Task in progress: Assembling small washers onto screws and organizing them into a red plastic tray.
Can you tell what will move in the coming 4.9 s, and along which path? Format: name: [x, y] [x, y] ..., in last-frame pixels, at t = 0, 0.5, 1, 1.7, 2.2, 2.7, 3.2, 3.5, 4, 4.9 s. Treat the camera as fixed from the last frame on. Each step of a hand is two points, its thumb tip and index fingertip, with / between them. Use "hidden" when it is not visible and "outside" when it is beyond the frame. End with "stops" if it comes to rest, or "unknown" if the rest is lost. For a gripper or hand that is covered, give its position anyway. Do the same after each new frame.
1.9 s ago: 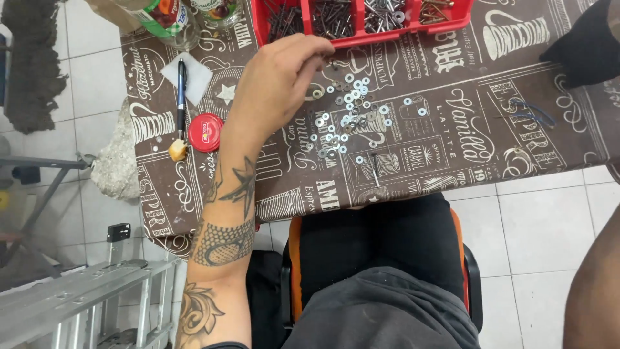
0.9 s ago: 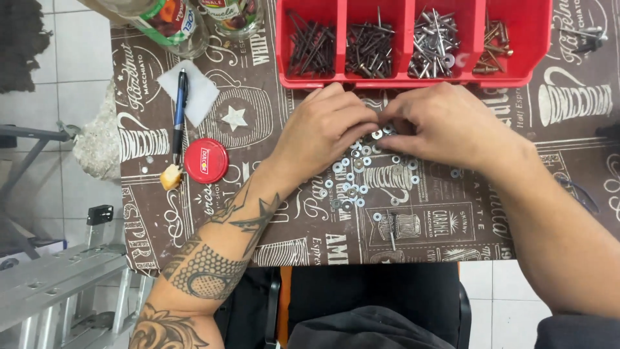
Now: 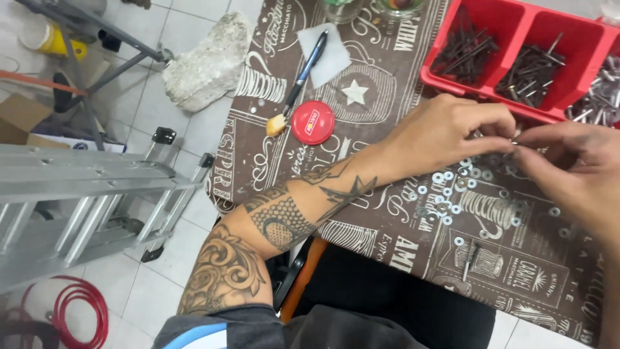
small piece of bread: [276, 125] [276, 120] outside hidden hidden hidden hidden hidden hidden hidden
left hand: [509, 151]/[515, 139] [291, 134]/[281, 105] outside [494, 180]/[496, 157] [485, 147]/[458, 146] [483, 141]/[453, 147] [477, 147]/[448, 148] [476, 146]/[453, 149] [497, 169]/[524, 130] [491, 191]/[510, 150]
right hand: [513, 147]/[517, 139] [512, 145]/[502, 148] [507, 144]/[514, 137] [586, 113]/[614, 92] [447, 192]/[442, 190] [446, 194]/[448, 184] [443, 196]/[447, 187] [449, 188]/[466, 191] [497, 152]/[497, 145] [588, 115]/[591, 103]

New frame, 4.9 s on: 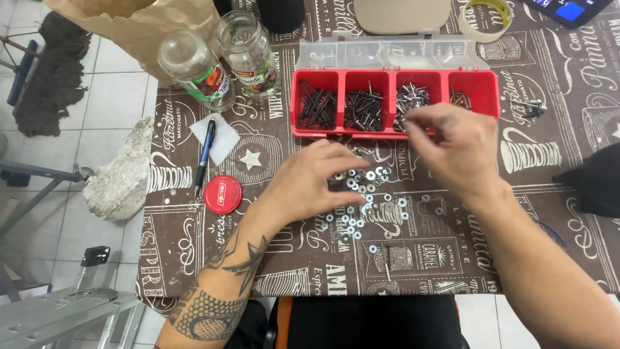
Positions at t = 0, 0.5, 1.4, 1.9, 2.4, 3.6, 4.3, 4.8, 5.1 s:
left hand: [367, 201]/[367, 167] [353, 196]/[359, 182] [341, 195]/[344, 185] [350, 188]/[357, 172] [359, 172]/[362, 161] [360, 199]/[362, 182] [357, 166]/[362, 163] [355, 160]/[363, 150] [350, 168]/[363, 149]
right hand: [406, 127]/[403, 120] [372, 162]/[383, 159] [363, 192]/[372, 190] [423, 111]/[418, 98] [362, 170]/[357, 165] [417, 113]/[419, 99] [364, 166]/[361, 159] [389, 146]/[385, 148] [430, 108]/[427, 105]

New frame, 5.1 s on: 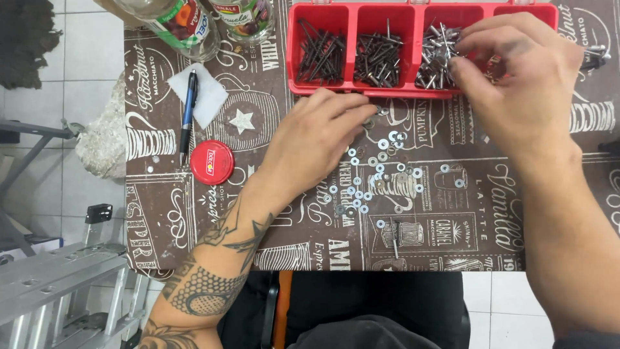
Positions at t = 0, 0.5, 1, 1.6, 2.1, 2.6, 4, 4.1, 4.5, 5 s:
left hand: [357, 133]/[374, 111] [350, 149]/[368, 137] [373, 138]/[372, 120] [366, 127]/[360, 108] [329, 119]/[335, 115] [339, 160]/[334, 147] [354, 131]/[357, 124] [360, 136]/[357, 119] [366, 155]/[365, 136] [358, 156]/[362, 135]
right hand: [463, 57]/[459, 54] [395, 113]/[397, 103] [371, 142]/[371, 129] [392, 123]/[394, 110] [456, 60]/[457, 53] [369, 134]/[366, 123] [367, 134]/[358, 120] [368, 132]/[362, 121] [437, 67]/[427, 69] [395, 98]/[400, 83]

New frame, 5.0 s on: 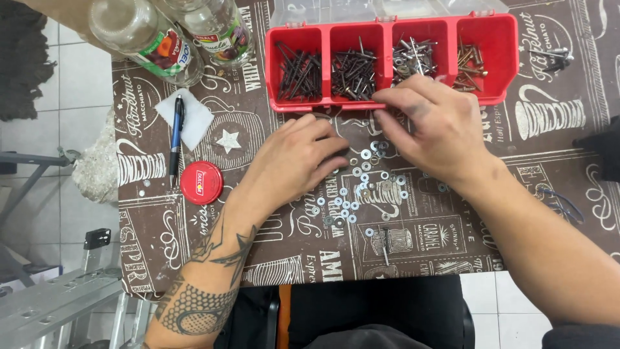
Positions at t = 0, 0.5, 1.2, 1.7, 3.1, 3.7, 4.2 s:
brass-colored washer: hidden hidden hidden hidden [335, 148] [349, 141] hidden
left hand: [346, 166]/[348, 146] [337, 157]/[339, 150] [337, 140]/[336, 137] [351, 144]/[351, 139] [332, 173]/[334, 155] [348, 141]/[344, 141] [358, 179]/[354, 150]
right hand: [375, 109]/[378, 94] [381, 110]/[383, 98] [369, 133]/[370, 132] [354, 147]/[353, 135] [349, 150]/[352, 142] [349, 149]/[355, 141] [473, 80]/[460, 77]

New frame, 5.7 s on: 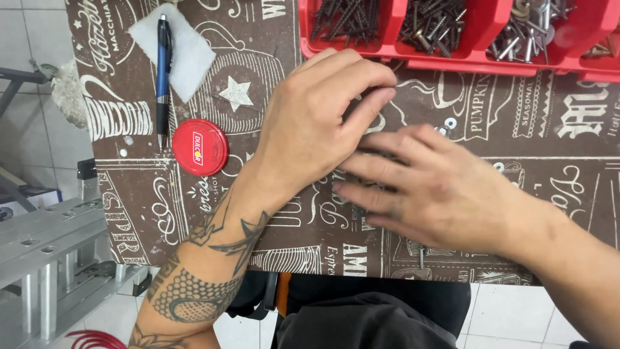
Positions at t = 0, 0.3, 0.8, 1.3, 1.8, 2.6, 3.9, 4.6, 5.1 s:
long dark screw: [421, 254] [421, 254] [421, 254] [421, 254] [421, 254] [421, 254] [441, 236] [477, 239] [477, 239]
left hand: [388, 86]/[387, 86] [367, 55]/[367, 57] [365, 90]/[354, 95] [351, 139]/[347, 123] [381, 125]/[372, 123] [374, 191]/[381, 168] [414, 206]/[416, 210] [400, 105]/[391, 108] [434, 181]/[446, 163]
right hand: [368, 217]/[343, 189] [395, 209]/[360, 211] [405, 199]/[394, 189] [499, 57]/[505, 32] [410, 191]/[406, 176] [527, 48]/[533, 33] [536, 73]/[506, 63] [407, 115]/[405, 103] [562, 0]/[568, 55]

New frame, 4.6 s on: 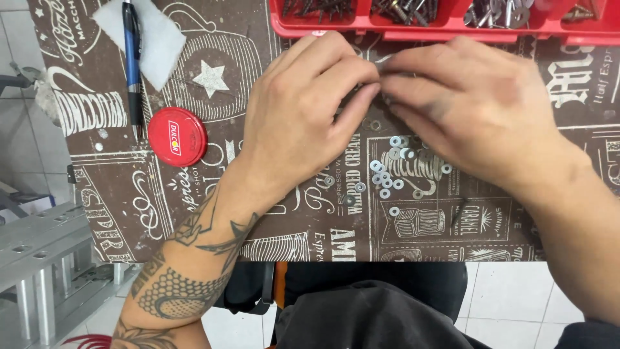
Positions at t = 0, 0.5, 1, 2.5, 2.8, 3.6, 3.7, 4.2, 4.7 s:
long dark screw: [457, 216] [457, 216] hidden hidden [434, 28] hidden hidden hidden hidden
left hand: [375, 81]/[365, 84] [416, 160]/[426, 140] [439, 213]/[409, 241] [389, 94]/[385, 89] [402, 86]/[385, 85] [373, 123]/[364, 111] [371, 115]/[366, 105] [396, 91]/[406, 70] [380, 75]/[371, 82]
right hand: [385, 92]/[382, 81] outside/[548, 22] [527, 16]/outside [406, 107]/[406, 75] [446, 33]/[464, 21] [396, 141]/[401, 126] [391, 122]/[397, 96] [404, 88]/[421, 83] [438, 93]/[440, 61]

